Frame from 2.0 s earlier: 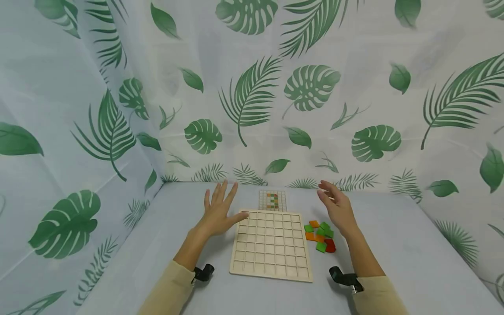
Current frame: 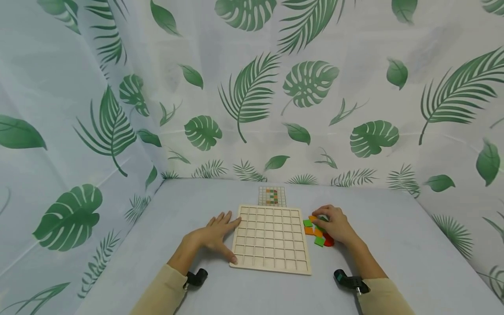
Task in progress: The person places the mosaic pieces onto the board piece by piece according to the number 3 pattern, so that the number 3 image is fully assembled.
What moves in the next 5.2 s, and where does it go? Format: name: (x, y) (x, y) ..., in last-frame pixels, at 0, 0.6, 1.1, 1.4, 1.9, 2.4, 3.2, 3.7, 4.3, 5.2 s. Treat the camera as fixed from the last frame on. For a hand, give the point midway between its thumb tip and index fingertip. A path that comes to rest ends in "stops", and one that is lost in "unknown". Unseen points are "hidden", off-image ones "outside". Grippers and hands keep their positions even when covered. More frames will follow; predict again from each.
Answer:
orange square tile: (313, 218) (314, 218) (315, 211) (316, 196) (306, 182) (293, 187) (272, 200) (265, 208) (260, 212) (260, 216)
right hand: (321, 217) (321, 217) (322, 210) (324, 193) (315, 178) (301, 183) (281, 197) (275, 205) (270, 208) (268, 213)

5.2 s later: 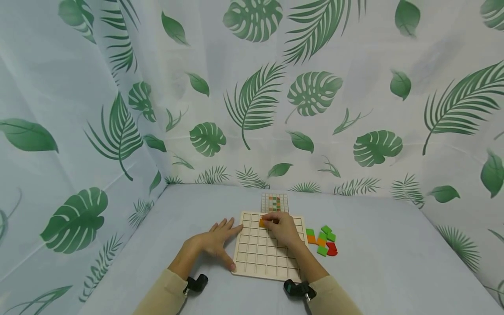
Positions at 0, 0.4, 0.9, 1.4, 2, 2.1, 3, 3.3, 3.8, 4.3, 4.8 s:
right hand: (270, 220) (270, 221) (270, 223) (270, 224) (276, 214) (278, 210) (314, 205) (319, 205) (326, 211) (331, 222) (332, 226)

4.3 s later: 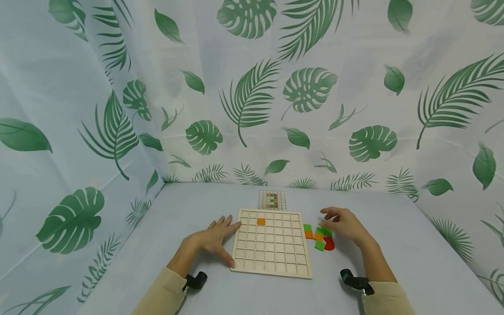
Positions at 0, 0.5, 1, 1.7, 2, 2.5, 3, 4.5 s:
green square tile: (323, 225) (323, 225) (323, 223) (322, 222) (321, 221) (320, 219) (317, 211) (278, 200)
right hand: (328, 217) (329, 221) (329, 223) (328, 222) (326, 221) (325, 218) (324, 210) (288, 197)

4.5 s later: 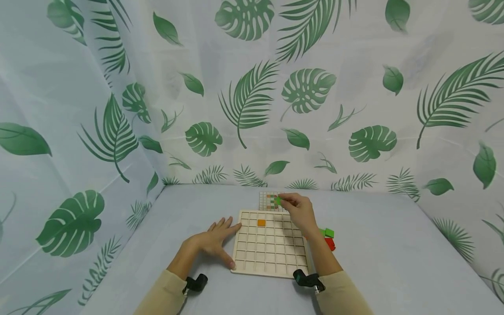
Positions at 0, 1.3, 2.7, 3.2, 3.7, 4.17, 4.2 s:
green square tile: (278, 201) (271, 219) (269, 222) stops
right hand: (288, 198) (279, 217) (277, 222) stops

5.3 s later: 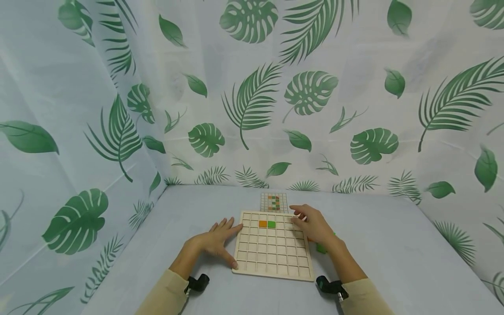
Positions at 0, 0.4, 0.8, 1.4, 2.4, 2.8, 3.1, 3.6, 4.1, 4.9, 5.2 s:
red quarter-circle tile: (330, 242) (330, 242) (330, 242) (330, 242) (330, 242) (333, 244) (334, 244) (336, 244) (337, 243) (334, 213) (338, 212)
right hand: (298, 213) (312, 215) (326, 218) (331, 226) (337, 241) (338, 245) (340, 246) (343, 246) (343, 243) (342, 211) (342, 206)

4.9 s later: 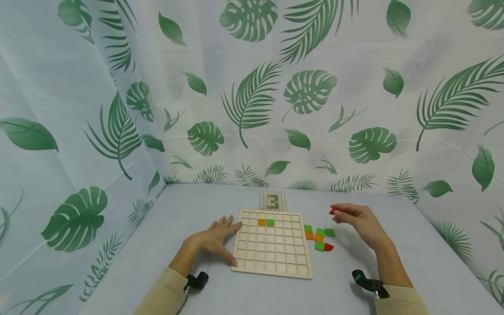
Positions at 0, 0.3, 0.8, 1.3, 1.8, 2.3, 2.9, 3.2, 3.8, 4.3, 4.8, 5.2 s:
red quarter-circle tile: (333, 212) (336, 210) (329, 204) (308, 198) (287, 198) (284, 206) (281, 212) (281, 213) (279, 219) (278, 221) stops
right hand: (341, 209) (341, 205) (334, 201) (317, 193) (296, 194) (292, 201) (290, 206) (290, 208) (287, 214) (286, 217) stops

